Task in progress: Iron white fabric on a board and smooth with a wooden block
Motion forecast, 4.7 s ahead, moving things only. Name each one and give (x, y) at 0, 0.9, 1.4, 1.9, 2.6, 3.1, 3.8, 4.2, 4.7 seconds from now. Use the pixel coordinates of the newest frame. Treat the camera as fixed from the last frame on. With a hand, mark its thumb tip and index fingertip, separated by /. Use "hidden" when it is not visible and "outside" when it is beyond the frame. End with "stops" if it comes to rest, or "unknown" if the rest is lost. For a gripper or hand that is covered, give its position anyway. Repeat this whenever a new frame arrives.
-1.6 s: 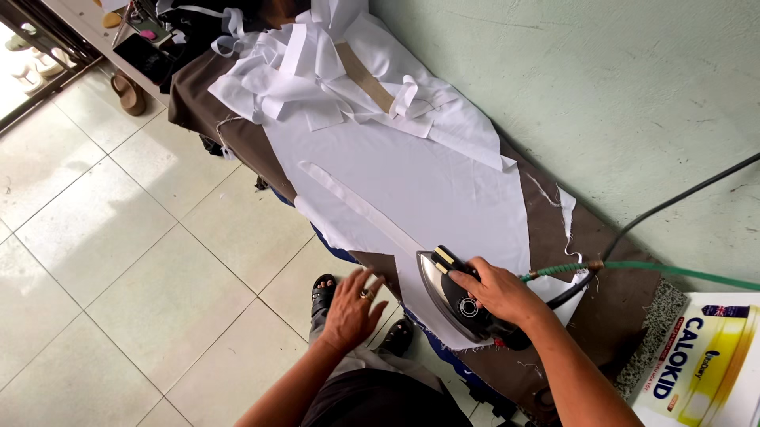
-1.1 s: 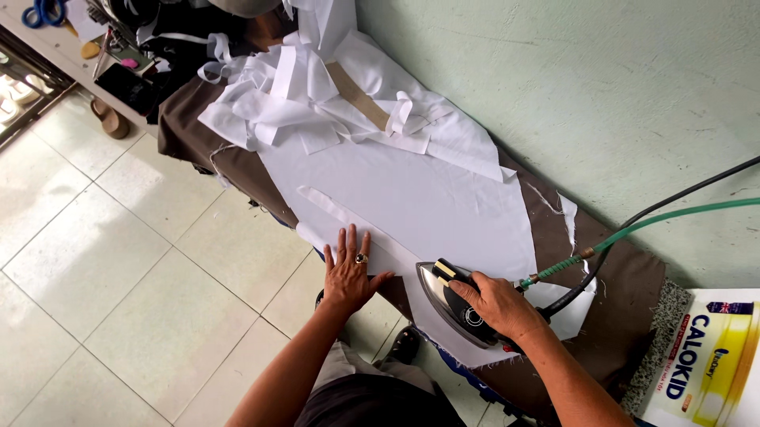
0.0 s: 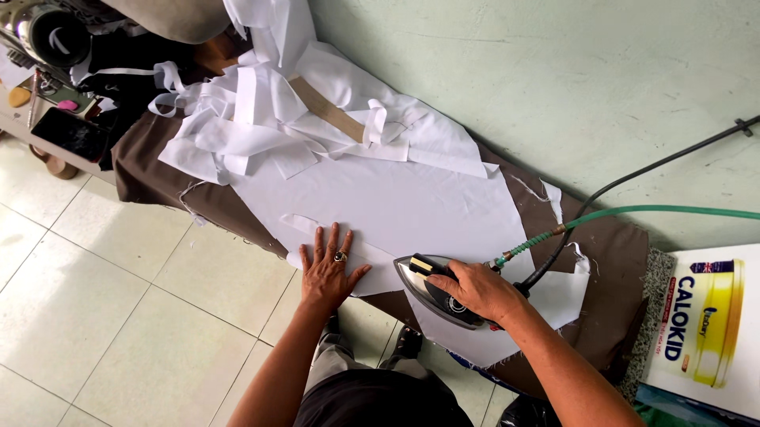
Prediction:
steam iron with green hose: (442, 291) (431, 288) (387, 266) (387, 264) (390, 263) (398, 261) (491, 303) (500, 309) (446, 286)
left hand: (371, 266)/(351, 231) (354, 261)/(329, 226) (330, 256)/(303, 226) (331, 256)/(304, 226) (332, 256)/(306, 224) (351, 245)/(340, 211) (367, 258)/(360, 218) stops
right hand: (433, 273)/(450, 279) (419, 273)/(448, 284) (370, 249)/(395, 255) (367, 246)/(393, 254) (368, 243)/(392, 252) (378, 254)/(399, 258) (498, 290)/(511, 303) (501, 301)/(517, 312) (437, 287)/(453, 283)

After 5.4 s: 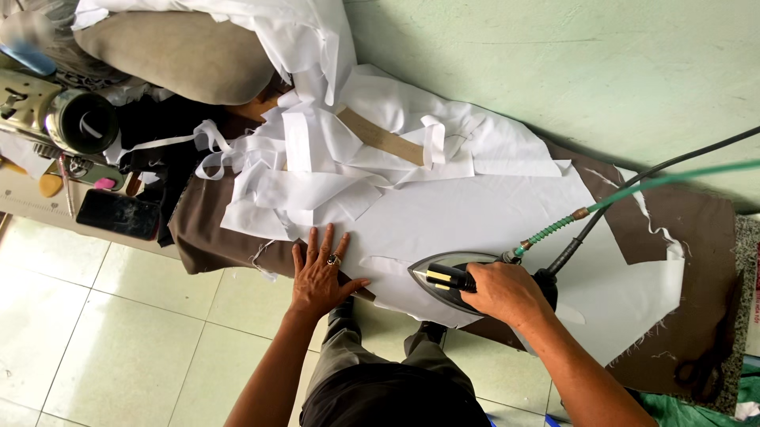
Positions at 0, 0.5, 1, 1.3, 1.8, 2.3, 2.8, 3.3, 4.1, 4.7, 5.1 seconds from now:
steam iron with green hose: (468, 281) (430, 275) (406, 271) (402, 269) (400, 265) (400, 267) (400, 266) (400, 267) (409, 265) (420, 271) (412, 271)
right hand: (463, 285)/(473, 277) (419, 279)/(437, 273) (394, 271)/(409, 266) (385, 272)/(401, 262) (380, 267)/(395, 264) (385, 268)/(398, 266) (384, 268)/(400, 268) (384, 264)/(401, 268) (393, 265)/(409, 267) (404, 269)/(419, 267) (396, 273)/(411, 265)

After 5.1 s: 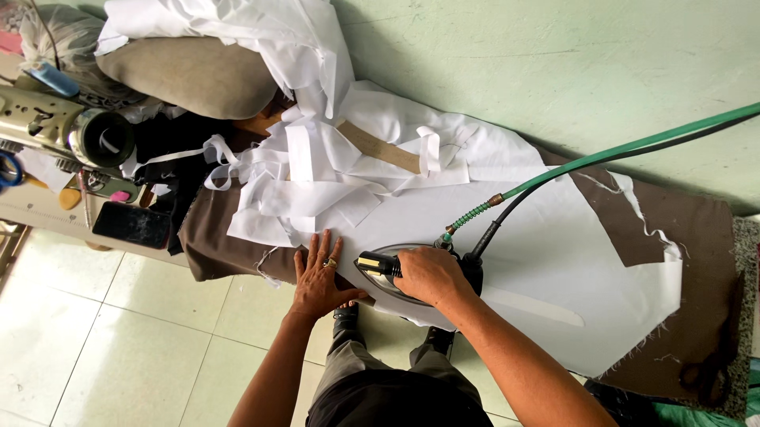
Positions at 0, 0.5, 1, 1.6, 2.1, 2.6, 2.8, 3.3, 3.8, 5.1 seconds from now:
steam iron with green hose: (411, 274) (398, 272) (411, 271) (433, 266) (442, 283) (406, 277) stops
left hand: (367, 298)/(342, 237) (366, 297)/(341, 236) (367, 297)/(342, 237) (367, 296)/(342, 238) (365, 297)/(341, 237) (338, 265)/(327, 237) stops
right hand: (395, 275)/(409, 268) (382, 270)/(395, 268) (399, 259)/(411, 258) (426, 253)/(442, 254) (426, 280)/(443, 274) (388, 278)/(402, 268) stops

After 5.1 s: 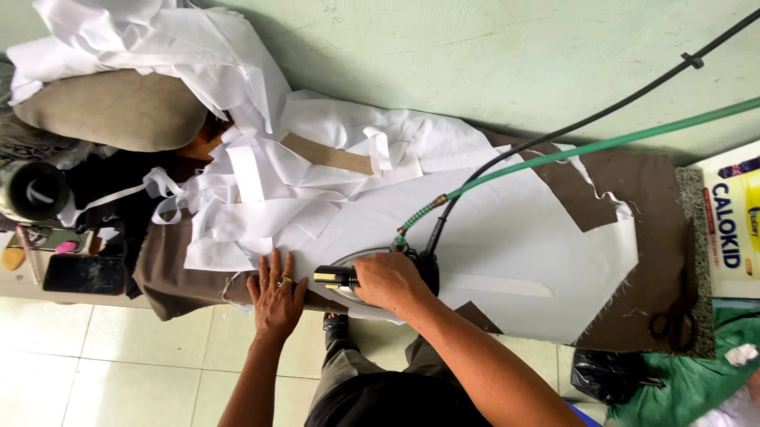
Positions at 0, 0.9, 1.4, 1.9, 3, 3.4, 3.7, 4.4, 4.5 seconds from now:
steam iron with green hose: (370, 278) (403, 284) (413, 277) (411, 275) (412, 274) (387, 277) (366, 277) (392, 277) (416, 278)
wooden block: hidden hidden hidden hidden (322, 95) (312, 68) (264, 96) (306, 286) (323, 269)
curved cardboard strip: (327, 155) (327, 155) (327, 155) (323, 194) stops
crumpled white cloth: (401, 133) (401, 133) (401, 133) (390, 150) stops
left hand: (307, 282)/(291, 254) (303, 282)/(287, 259) (341, 135)/(318, 108) (352, 177)/(326, 175) (295, 111)/(308, 97) (319, 77)/(292, 69) (237, 52)/(262, 58) (317, 275)/(298, 246) (344, 279)/(332, 241)
right hand: (355, 281)/(365, 276) (387, 285)/(404, 275) (404, 291)/(421, 282) (404, 291)/(417, 278) (408, 290)/(419, 283) (380, 291)/(389, 282) (356, 291)/(365, 280) (378, 295)/(385, 281) (403, 292)/(409, 280)

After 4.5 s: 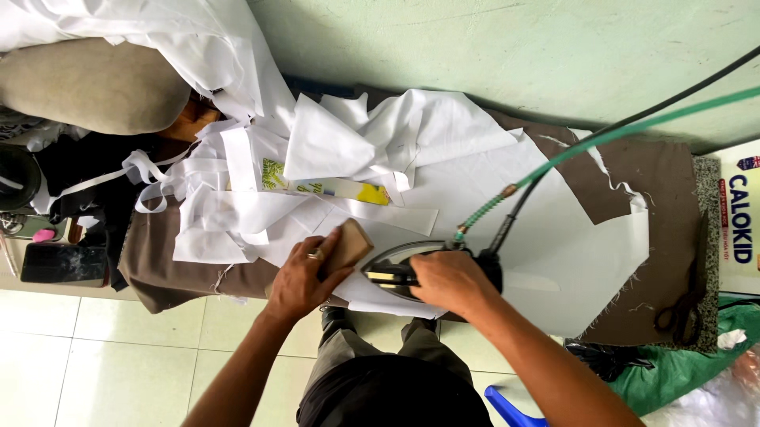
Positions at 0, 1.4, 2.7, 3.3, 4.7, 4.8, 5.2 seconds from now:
steam iron with green hose: (424, 272) (500, 270) (422, 248) (394, 271) (383, 278) (394, 278) (428, 280)
wooden block: (325, 262) (369, 265) (298, 253) (294, 246) (284, 250) stops
left hand: (348, 273)/(335, 232) (399, 289)/(412, 251) (330, 254)/(302, 223) (319, 248)/(298, 222) (325, 305)/(319, 283) (329, 299)/(323, 278) (332, 296)/(324, 275)
right hand: (411, 286)/(417, 273) (488, 268)/(504, 265) (406, 238)/(425, 243) (376, 279)/(384, 276) (364, 279)/(376, 266) (376, 282)/(388, 266) (417, 283)/(433, 277)

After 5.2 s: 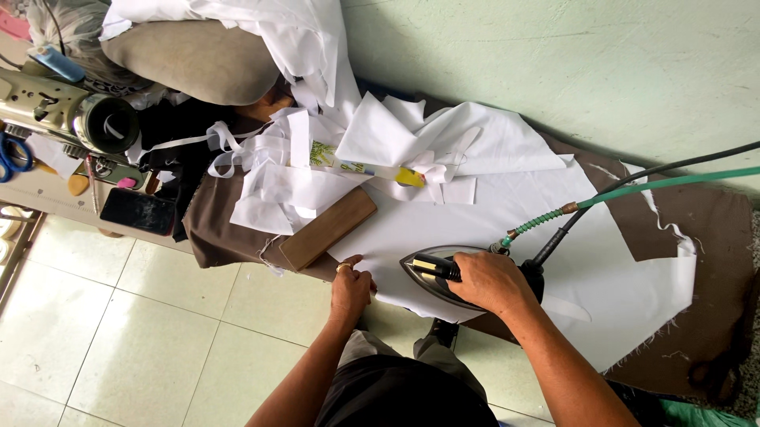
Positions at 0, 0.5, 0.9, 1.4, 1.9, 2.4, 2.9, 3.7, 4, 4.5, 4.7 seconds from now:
steam iron with green hose: (461, 278) (458, 277) (418, 268) (394, 268) (395, 268) (396, 268) (414, 270) (399, 267) stops
left hand: (365, 278)/(360, 259) (362, 272)/(353, 257) (352, 282)/(350, 263) (419, 293)/(397, 273) (409, 286)/(397, 294) (410, 288)/(399, 288) (369, 294)/(348, 264) (374, 285)/(340, 256) stops
right hand: (450, 278)/(465, 275) (446, 276)/(459, 273) (398, 268)/(415, 261) (366, 241)/(381, 250) (364, 246)/(379, 253) (362, 252)/(380, 252) (383, 273)/(409, 262) (361, 269)/(394, 259) stops

